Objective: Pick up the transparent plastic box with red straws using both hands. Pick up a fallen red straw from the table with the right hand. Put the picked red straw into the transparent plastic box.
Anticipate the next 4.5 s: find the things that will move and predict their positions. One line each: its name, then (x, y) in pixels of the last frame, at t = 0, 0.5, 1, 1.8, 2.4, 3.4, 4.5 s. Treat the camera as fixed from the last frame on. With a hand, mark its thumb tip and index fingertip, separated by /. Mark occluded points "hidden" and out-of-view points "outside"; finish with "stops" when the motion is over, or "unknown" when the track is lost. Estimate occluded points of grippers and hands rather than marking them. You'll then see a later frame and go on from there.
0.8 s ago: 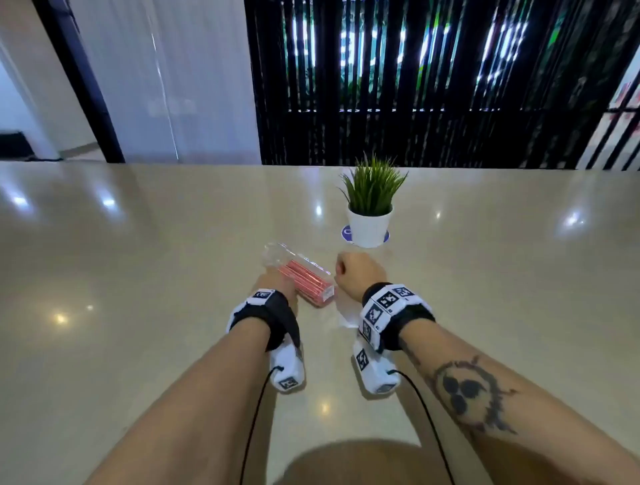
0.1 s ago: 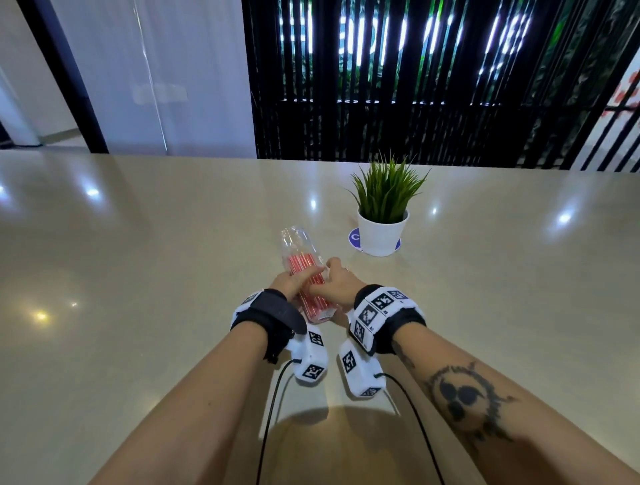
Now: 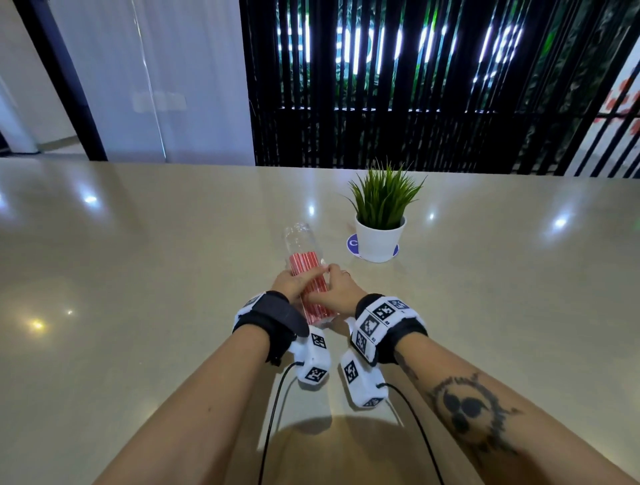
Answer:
transparent plastic box with red straws: (309, 274) (361, 253) (521, 260) outside outside outside (630, 270)
single red straw: hidden outside outside outside outside outside (623, 196)
left hand: (335, 270)/(321, 278) (390, 251)/(361, 249) (554, 263)/(527, 255) outside/(623, 258) outside/(637, 273) outside outside/(602, 246)
right hand: (301, 299)/(320, 274) (365, 286)/(371, 261) (527, 286)/(520, 260) outside outside outside outside

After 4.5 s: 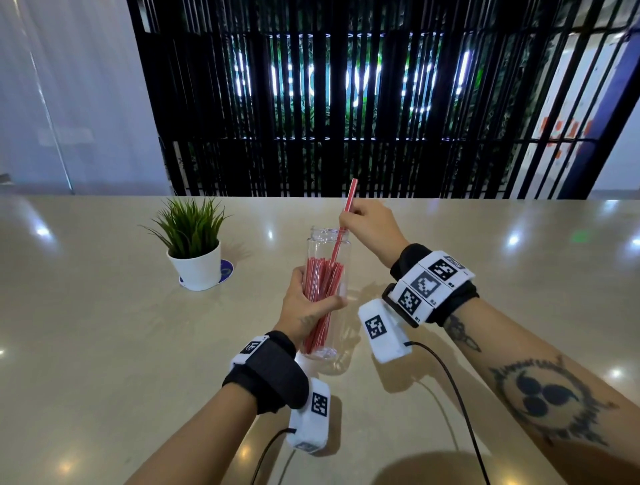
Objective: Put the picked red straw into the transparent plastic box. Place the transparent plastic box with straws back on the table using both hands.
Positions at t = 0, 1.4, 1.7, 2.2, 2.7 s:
transparent plastic box with red straws: (324, 293) (292, 282) (255, 275) (240, 243) (259, 261)
left hand: (348, 301)/(324, 270) (311, 279)/(292, 266) (271, 273)/(251, 259) (250, 253)/(236, 231) (263, 273)/(254, 249)
right hand: (342, 219)/(350, 226) (288, 320)/(296, 278) (244, 311)/(262, 276) (235, 276)/(255, 249) (256, 288)/(271, 275)

